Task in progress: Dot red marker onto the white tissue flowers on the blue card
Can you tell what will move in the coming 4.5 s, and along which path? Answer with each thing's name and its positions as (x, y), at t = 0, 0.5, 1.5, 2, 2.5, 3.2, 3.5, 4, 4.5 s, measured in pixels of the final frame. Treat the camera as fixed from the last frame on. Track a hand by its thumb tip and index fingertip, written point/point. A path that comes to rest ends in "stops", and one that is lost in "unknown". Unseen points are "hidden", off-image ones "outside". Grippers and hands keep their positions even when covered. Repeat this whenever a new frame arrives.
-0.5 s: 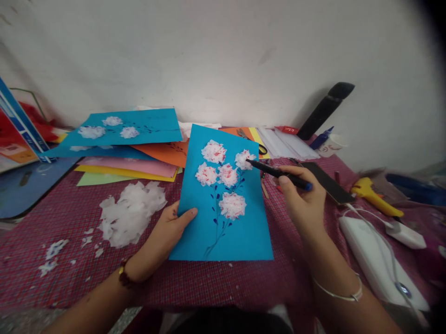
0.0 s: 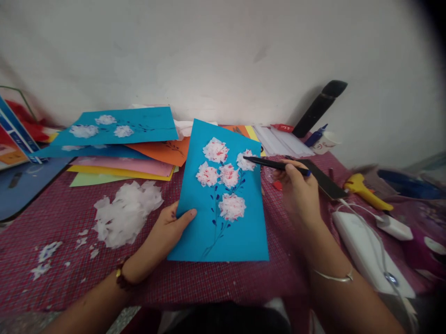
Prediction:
black marker with blue end: (277, 165) (285, 164) (279, 167) (278, 165) (274, 169) (279, 165) (279, 168) (277, 167) (290, 162)
left hand: (201, 207)/(200, 201) (202, 210)/(202, 205) (201, 210)/(200, 209) (199, 210)/(198, 214) unknown
right hand: (286, 165)/(284, 163) (294, 163)/(291, 162) (286, 166)/(282, 163) (287, 167)/(282, 163) (282, 169)/(278, 165) (287, 166)/(283, 163) (287, 167)/(283, 165) (285, 168)/(282, 164) (301, 163)/(298, 161)

